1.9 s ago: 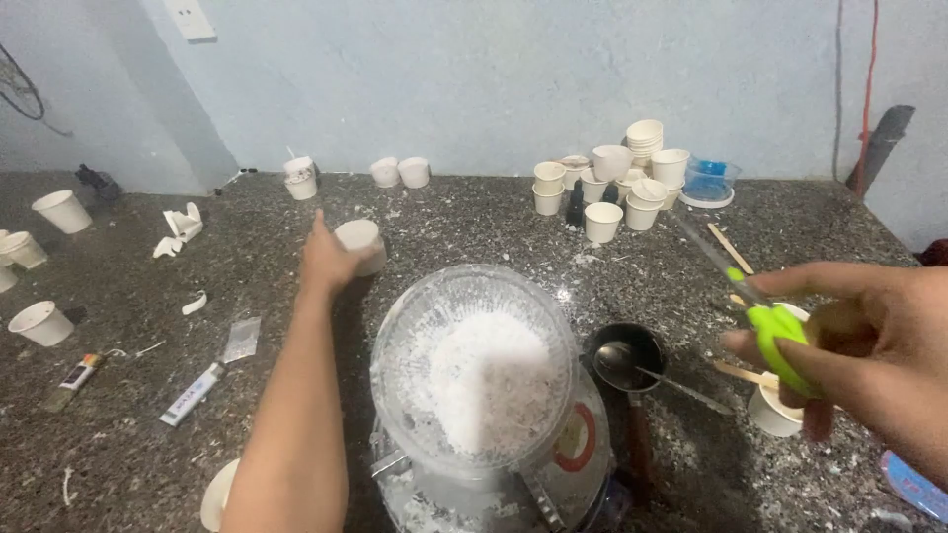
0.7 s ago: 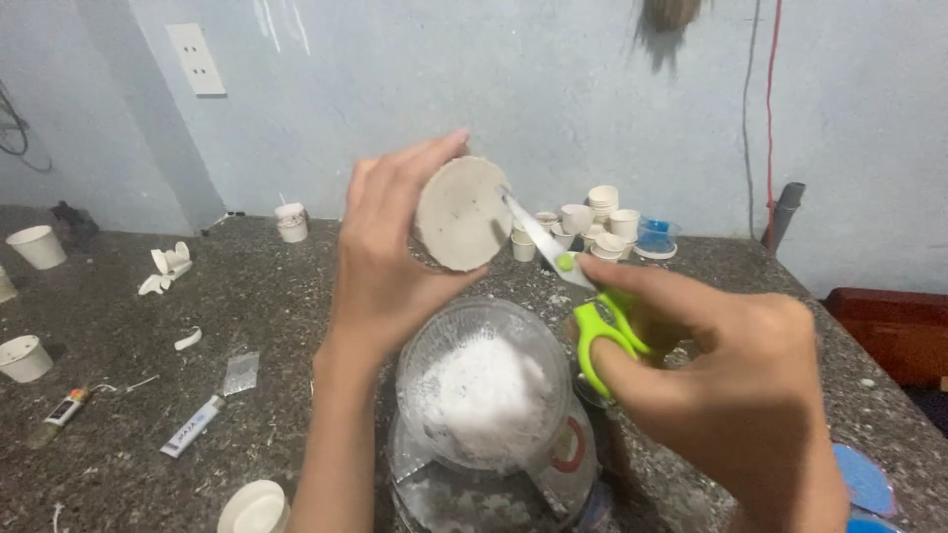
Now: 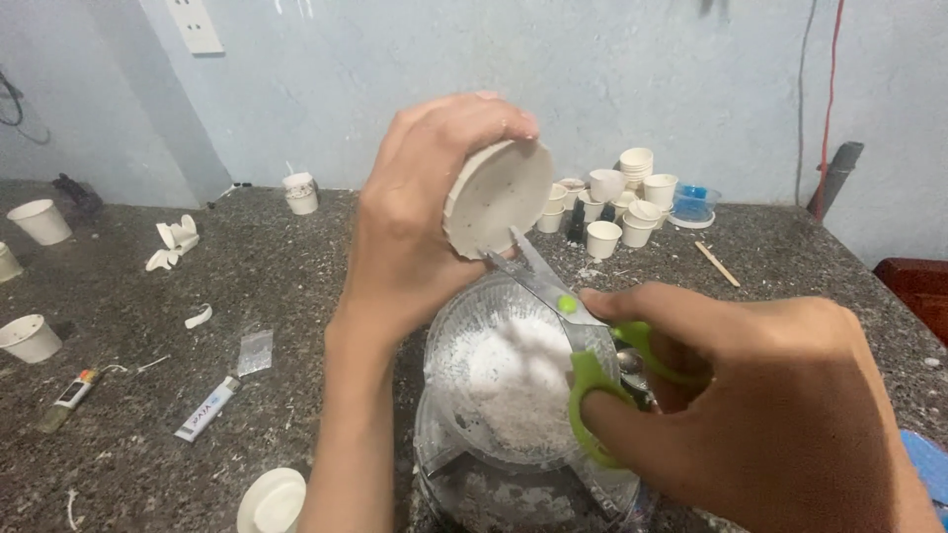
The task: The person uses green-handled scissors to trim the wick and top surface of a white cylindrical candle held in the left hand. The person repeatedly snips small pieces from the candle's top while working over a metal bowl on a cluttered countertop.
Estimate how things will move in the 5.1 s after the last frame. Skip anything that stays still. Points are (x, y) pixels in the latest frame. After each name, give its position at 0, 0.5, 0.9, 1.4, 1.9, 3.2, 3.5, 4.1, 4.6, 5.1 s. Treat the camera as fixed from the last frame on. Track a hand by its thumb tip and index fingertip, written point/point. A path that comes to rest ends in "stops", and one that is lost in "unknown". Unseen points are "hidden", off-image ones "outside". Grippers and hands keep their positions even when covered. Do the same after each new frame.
white cylindrical candle: (498, 198) (506, 201) (525, 213) (517, 204) (514, 209) (498, 180) (511, 198) (482, 204) (487, 210) (491, 214)
green-handled scissors: (578, 317) (587, 324) (587, 326) (600, 294) (585, 300) (597, 273) (592, 276) (573, 260) (562, 264) (562, 269)
left hand: (545, 207)/(518, 126) (561, 216)/(529, 125) (523, 240)/(557, 156) (526, 224)/(537, 135) (510, 242)/(537, 146) (540, 235)/(509, 120) (484, 188)/(514, 140) (447, 146)/(512, 129) (454, 156)/(523, 155) (467, 160)/(529, 172)
right hand: (604, 387)/(593, 311) (628, 403)/(604, 316) (624, 389)/(597, 315) (630, 364)/(610, 286) (599, 371)/(597, 297) (619, 327)/(612, 274) (608, 338)/(639, 310) (602, 317)/(582, 251) (592, 309)/(556, 228) (603, 307)/(557, 235)

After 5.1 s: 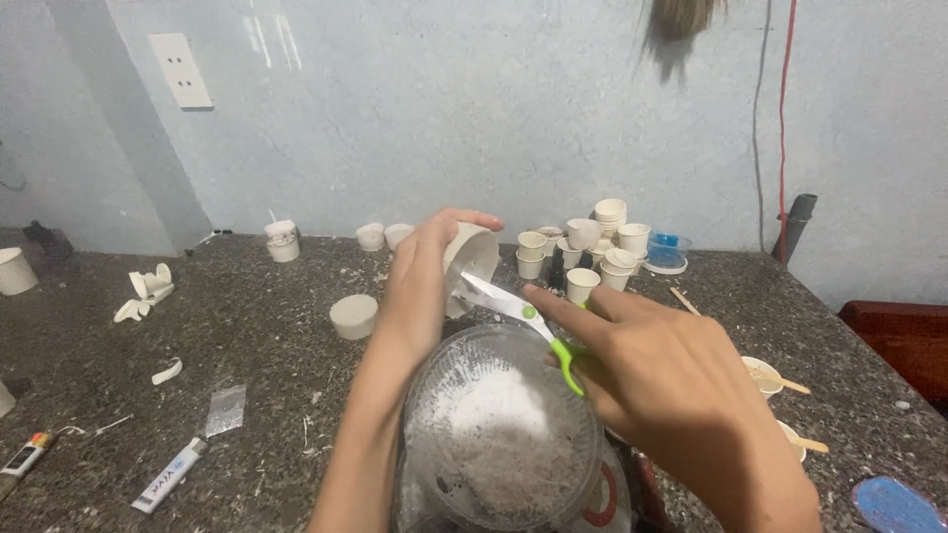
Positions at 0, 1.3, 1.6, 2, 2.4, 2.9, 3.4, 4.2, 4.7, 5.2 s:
white cylindrical candle: (468, 266) (447, 296) (454, 297) (455, 303) (460, 304) (487, 297) (482, 277) (494, 282) stops
green-handled scissors: (536, 318) (551, 356) (550, 356) (566, 371) (575, 358) (608, 325) (559, 332) (552, 335) (546, 324) (548, 326)
clear glass bowl of white wax shavings: (502, 425) (484, 416) (488, 410) (511, 443) (518, 450) (531, 445) stops
left hand: (444, 218)/(503, 228) (440, 246)/(502, 246) (451, 247)/(511, 257) (461, 245)/(509, 264) (466, 246)/(511, 268) (477, 243)/(523, 272) (467, 225)/(515, 248) (490, 236)/(526, 252) (479, 231)/(520, 248) (481, 235)/(523, 242)
right hand: (576, 354)/(531, 286) (567, 378)/(563, 366) (558, 372)/(562, 362) (586, 390)/(579, 379) (580, 384)/(574, 372) (630, 350)/(621, 341) (591, 382)/(588, 332) (593, 377)/(561, 339) (571, 375)/(566, 323) (563, 377)/(555, 337)

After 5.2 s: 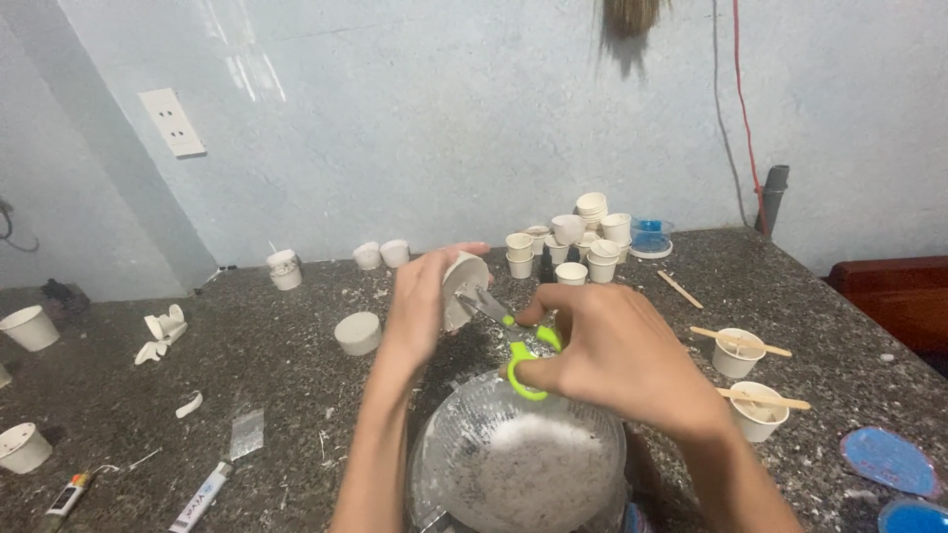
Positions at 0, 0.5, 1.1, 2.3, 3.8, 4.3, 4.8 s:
white cylindrical candle: (464, 290) (429, 272) (474, 304) (494, 299) (492, 298) (471, 293) (458, 290)
green-handled scissors: (514, 327) (489, 313) (530, 348) (516, 367) (535, 363) (504, 343) (489, 355)
left hand: (444, 247)/(489, 249) (413, 238)/(453, 226) (476, 251)/(502, 275) (478, 258)/(495, 288) (474, 260)/(490, 298) (456, 255)/(482, 289) (438, 252)/(465, 286)
right hand: (531, 374)/(524, 337) (504, 303)/(494, 331) (543, 388)/(539, 349) (552, 406)/(526, 368) (561, 400)/(534, 349) (485, 361)/(500, 341) (499, 391)/(496, 348)

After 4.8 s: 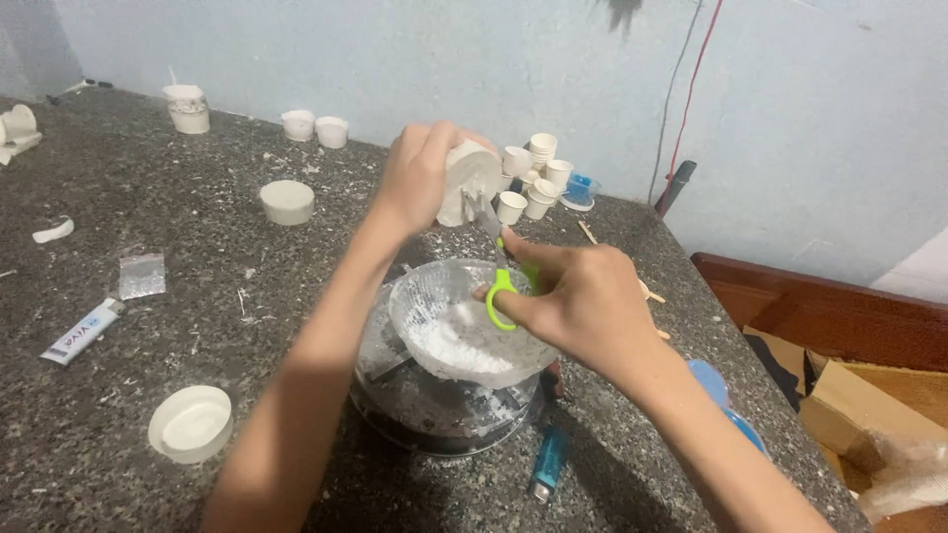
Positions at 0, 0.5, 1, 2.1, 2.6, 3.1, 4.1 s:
white cylindrical candle: (468, 184) (472, 187) (472, 186) (480, 212) (477, 212) (476, 205) (473, 195)
green-handled scissors: (502, 252) (499, 253) (505, 251) (504, 272) (499, 276) (519, 256) (493, 265)
left hand: (461, 136)/(474, 182) (464, 138)/(503, 172) (463, 147)/(501, 166) (476, 172)/(478, 220) (473, 168)/(475, 220) (474, 160)/(477, 219) (463, 146)/(492, 196)
right hand: (507, 287)/(508, 247) (499, 292)/(503, 263) (485, 290)/(487, 261) (493, 315)/(506, 272) (483, 315)/(494, 276) (554, 224)/(509, 252) (485, 306)/(490, 268)

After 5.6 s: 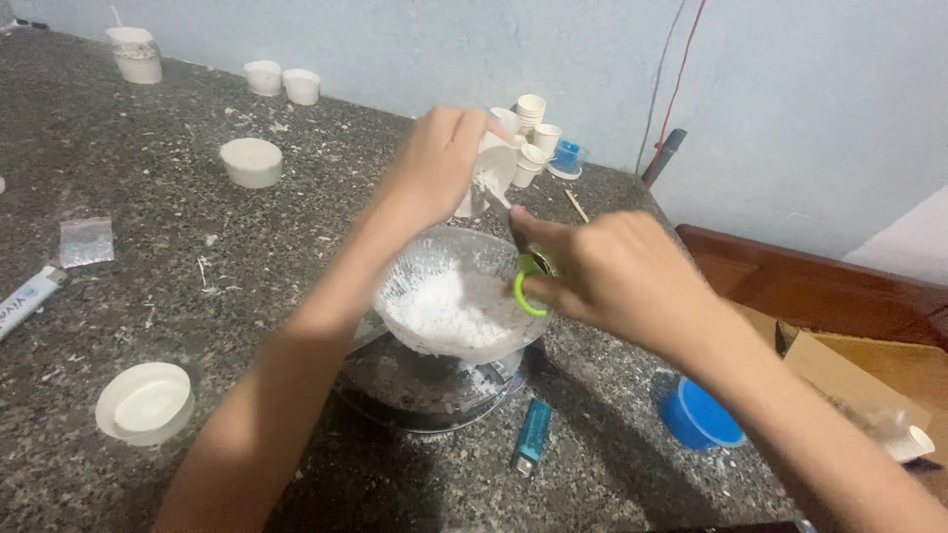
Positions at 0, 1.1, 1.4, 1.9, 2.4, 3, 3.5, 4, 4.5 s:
white cylindrical candle: (486, 178) (479, 184) (458, 173) (467, 163) (486, 197) (486, 180) (483, 190) (471, 183) (479, 170)
green-handled scissors: (521, 244) (543, 249) (549, 253) (555, 261) (569, 263) (580, 247) (580, 234) (596, 225) (593, 194)
clear glass bowl of white wax shavings: (462, 293) (462, 293) (462, 293) (462, 293) (487, 306) (514, 301) (519, 296) (564, 270) (610, 255)
left hand: (488, 112)/(492, 180) (492, 125)/(463, 168) (476, 109)/(497, 160) (467, 87)/(506, 153) (486, 116)/(521, 187) (482, 112)/(524, 169) (485, 119)/(517, 176) (471, 122)/(506, 165) (487, 105)/(518, 155)
right hand: (512, 278)/(510, 223) (547, 286)/(520, 259) (583, 286)/(535, 238) (563, 281)/(552, 285) (576, 258)/(615, 291) (565, 225)/(617, 273) (615, 211)/(573, 199) (609, 226)/(636, 250) (595, 181)/(595, 220)

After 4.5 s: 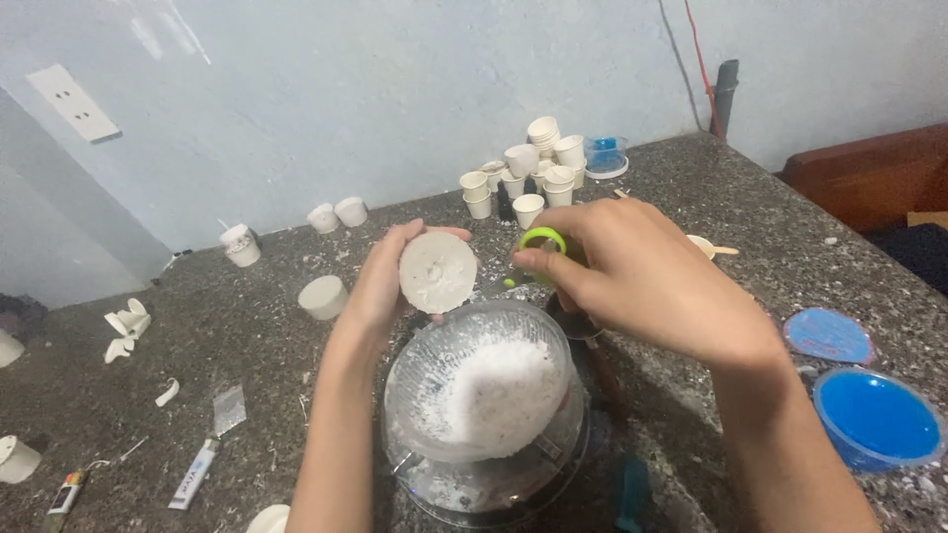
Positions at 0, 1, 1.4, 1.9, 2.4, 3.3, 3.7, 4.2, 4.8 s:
white cylindrical candle: (437, 272) (426, 257) (435, 266) (436, 268) (389, 267) (415, 286) (414, 287) (419, 287) (429, 290)
green-handled scissors: (520, 271) (487, 244) (476, 251) (482, 256) (450, 270) (463, 276) (463, 268) (466, 276) (474, 281)
left hand: (416, 217)/(472, 239) (404, 203)/(464, 221) (416, 208)/(469, 229) (408, 206)/(464, 244) (342, 199)/(424, 245) (394, 223)/(446, 271) (390, 222)/(449, 270) (399, 225)/(443, 280) (412, 224)/(464, 268)
right hand: (513, 261)/(537, 293) (493, 232)/(479, 230) (480, 249)/(491, 232) (475, 256)/(477, 239) (453, 293)/(444, 256) (456, 299)/(451, 281) (466, 265)/(483, 257) (458, 280)/(445, 283) (473, 282)/(476, 299)

